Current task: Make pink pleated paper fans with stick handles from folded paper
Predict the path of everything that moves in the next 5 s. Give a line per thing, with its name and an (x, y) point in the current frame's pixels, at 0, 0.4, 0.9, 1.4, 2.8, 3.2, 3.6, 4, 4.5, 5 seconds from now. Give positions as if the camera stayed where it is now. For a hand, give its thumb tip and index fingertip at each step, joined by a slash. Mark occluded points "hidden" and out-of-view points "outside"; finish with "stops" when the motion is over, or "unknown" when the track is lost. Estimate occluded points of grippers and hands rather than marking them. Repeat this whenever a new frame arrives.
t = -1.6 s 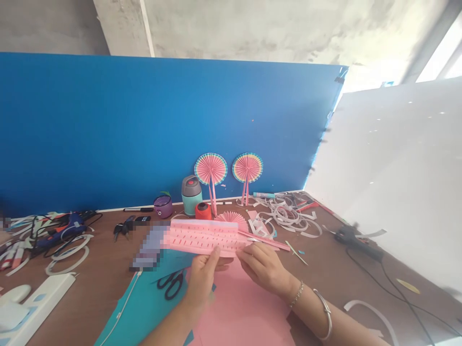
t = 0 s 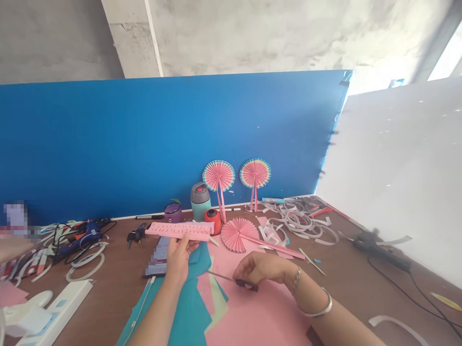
creased pink paper sheet: (180, 230) (186, 229) (193, 231) (195, 231) (197, 232) (198, 232) (198, 233) (200, 233) (202, 234) (205, 236)
black-handled scissors: (237, 282) (241, 263) (239, 265) stops
left hand: (192, 232)/(187, 232) (193, 232)/(191, 226) (199, 235)/(198, 230) (203, 236)/(200, 232) (205, 237)/(205, 236) (206, 238)/(206, 240) (206, 238)/(207, 240) (209, 239)/(208, 241) (210, 240)/(210, 241) (212, 241)/(212, 242)
right hand: (250, 288)/(234, 282) (247, 282)/(241, 272) (240, 279)/(238, 273) (239, 279)/(237, 273) stops

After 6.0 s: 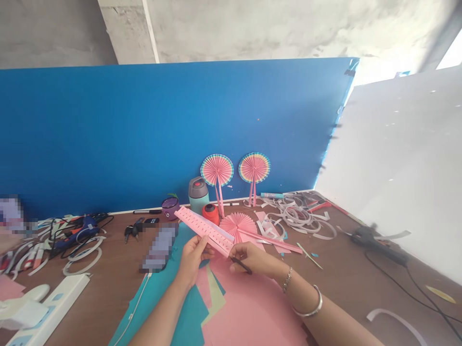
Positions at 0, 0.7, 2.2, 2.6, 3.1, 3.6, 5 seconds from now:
creased pink paper sheet: (205, 231) (206, 231) (205, 230) (207, 232) (207, 232) (209, 232) (216, 227)

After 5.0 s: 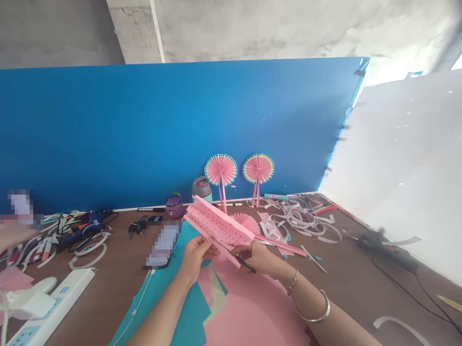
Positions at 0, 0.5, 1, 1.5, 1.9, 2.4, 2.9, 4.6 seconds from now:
creased pink paper sheet: (219, 227) (222, 227) (222, 227) (223, 227) (223, 228) (223, 228) (223, 228) (228, 234)

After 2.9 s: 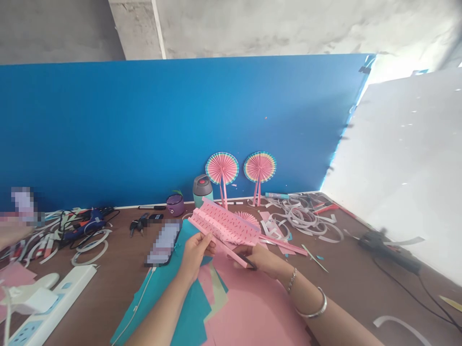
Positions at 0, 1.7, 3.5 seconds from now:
creased pink paper sheet: (224, 227) (230, 233) (233, 239)

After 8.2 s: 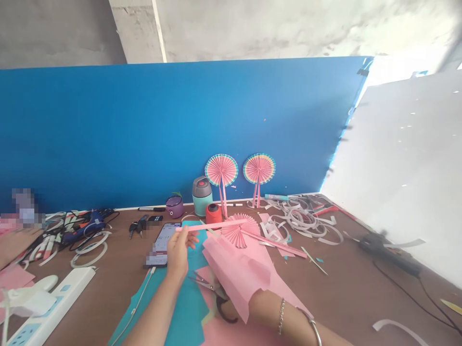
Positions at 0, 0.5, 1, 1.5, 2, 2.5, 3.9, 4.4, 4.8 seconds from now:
creased pink paper sheet: hidden (228, 274) (250, 259) (240, 299) (239, 277) (219, 295) (218, 310) stops
narrow pink paper strip: (211, 226) (217, 228) (220, 233) (216, 230) (199, 217) (208, 223) (221, 245) (223, 247) (245, 224)
left hand: (189, 226)/(194, 232) (199, 228)/(203, 228) (204, 230)/(207, 229) (202, 231)/(205, 229) (180, 226)/(183, 223) (185, 225)/(190, 225) (214, 238)/(218, 242) (211, 238)/(208, 237) (197, 231)/(198, 229)

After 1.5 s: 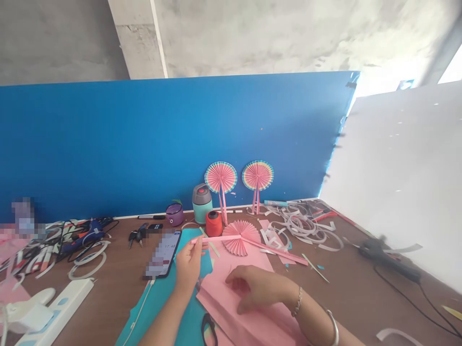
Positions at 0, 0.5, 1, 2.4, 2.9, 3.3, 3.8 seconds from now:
creased pink paper sheet: (242, 309) (240, 286) (221, 306) (219, 322) stops
narrow pink paper strip: (217, 238) (199, 225) (208, 231) (221, 253) (224, 255) (245, 231) (247, 236)
left hand: (202, 239)/(205, 237) (180, 234)/(183, 231) (186, 233)/(190, 234) (215, 246)/(218, 250) (212, 246)/(208, 246) (197, 239)/(198, 237) (207, 242)/(209, 240)
right hand: (243, 313)/(228, 288) (236, 264)/(227, 262) (221, 301)/(211, 273) (231, 257)/(236, 271) (232, 260)/(234, 274) (253, 239)/(247, 243) (254, 241)/(254, 249)

